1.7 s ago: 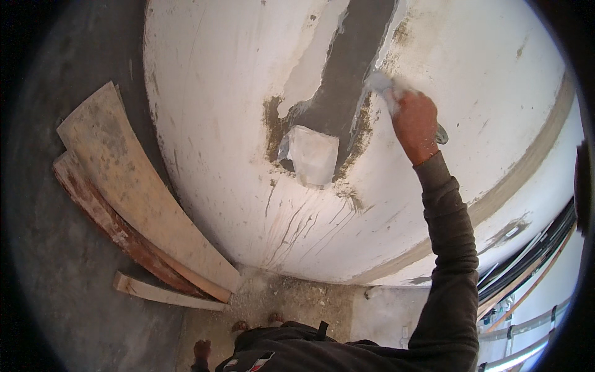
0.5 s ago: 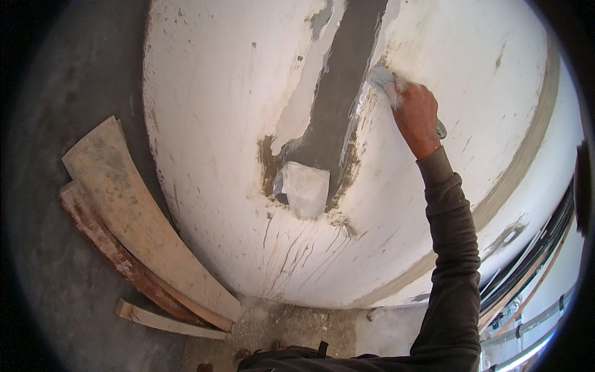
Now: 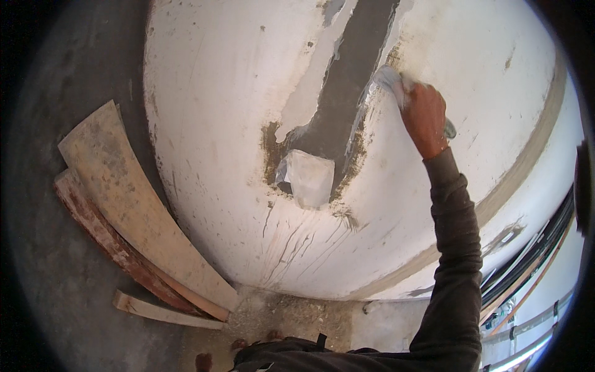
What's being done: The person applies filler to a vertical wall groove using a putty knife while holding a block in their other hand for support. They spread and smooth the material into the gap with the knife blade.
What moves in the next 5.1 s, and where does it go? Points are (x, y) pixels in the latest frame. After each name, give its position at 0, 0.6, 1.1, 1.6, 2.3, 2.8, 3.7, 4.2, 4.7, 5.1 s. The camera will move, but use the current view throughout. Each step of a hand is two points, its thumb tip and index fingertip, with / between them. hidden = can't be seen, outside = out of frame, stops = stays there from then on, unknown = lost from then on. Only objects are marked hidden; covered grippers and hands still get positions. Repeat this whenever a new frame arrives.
putty knife with dark handle: (409, 100) (404, 104) (405, 107) (403, 110) (389, 136) (387, 131) (385, 144) (378, 158) (365, 177) (366, 154)
left hand: (210, 353)/(207, 351) (211, 361)/(207, 357) (206, 356)/(204, 356) (208, 360)/(207, 359) (207, 358)/(205, 357) (205, 361)/(204, 361) (206, 363)/(204, 363) (206, 355)/(205, 361) (204, 364)/(203, 364) (201, 359)/(198, 358)
right hand: (396, 84)/(404, 85) (390, 91)/(399, 94) (392, 93)/(402, 100) (390, 97)/(399, 100) (379, 126)/(384, 126) (376, 123)/(383, 121) (369, 135)/(375, 134) (361, 152)/(368, 146) (369, 172)/(362, 166) (367, 153)/(362, 153)

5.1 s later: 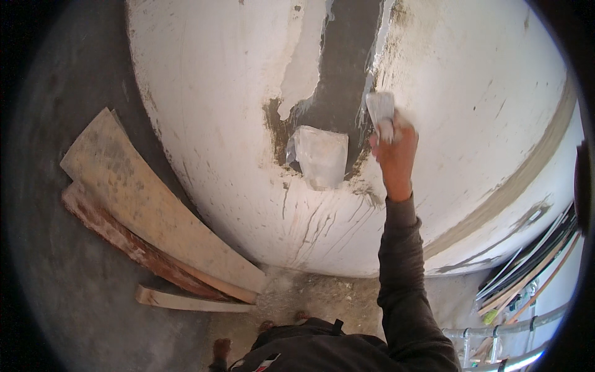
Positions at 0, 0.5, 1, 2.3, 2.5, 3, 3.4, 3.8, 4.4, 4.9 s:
putty knife with dark handle: (386, 126) (392, 115) (403, 95) (414, 96) (421, 75) (426, 80) (428, 78) (413, 93) (426, 76) (421, 92)
left hand: (229, 343)/(226, 343) (234, 344)/(232, 344) (235, 331)/(233, 331) (237, 330)/(236, 334) (237, 329)/(235, 334) (231, 328)/(230, 330) (237, 330)/(234, 329) (234, 331)/(231, 330) stops
right hand: (386, 124)/(381, 124) (385, 125)/(387, 121) (402, 87)/(404, 85) (403, 80)/(407, 64) (405, 66)/(410, 51) (414, 66)/(418, 50) (415, 63)/(419, 54) (402, 82)/(406, 75) (410, 65)/(414, 49) (404, 81)/(403, 64)

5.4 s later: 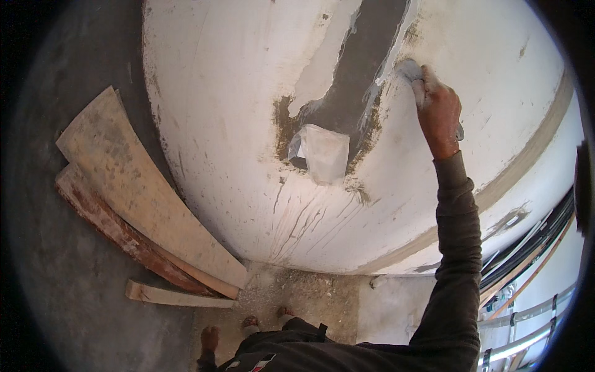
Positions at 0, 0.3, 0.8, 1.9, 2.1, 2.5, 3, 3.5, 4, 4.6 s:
putty knife with dark handle: (425, 93) (422, 100) (424, 112) (415, 114) (430, 98) (417, 104) (412, 113) (425, 97) (416, 114) (419, 109)
right hand: (413, 91)/(414, 75) (410, 90)/(412, 72) (411, 98)/(414, 84) (401, 102)/(405, 88) (414, 89)/(419, 76) (405, 94)/(408, 78) (401, 101)/(402, 85) (407, 92)/(411, 81) (401, 100)/(403, 86) (404, 101)/(406, 91)

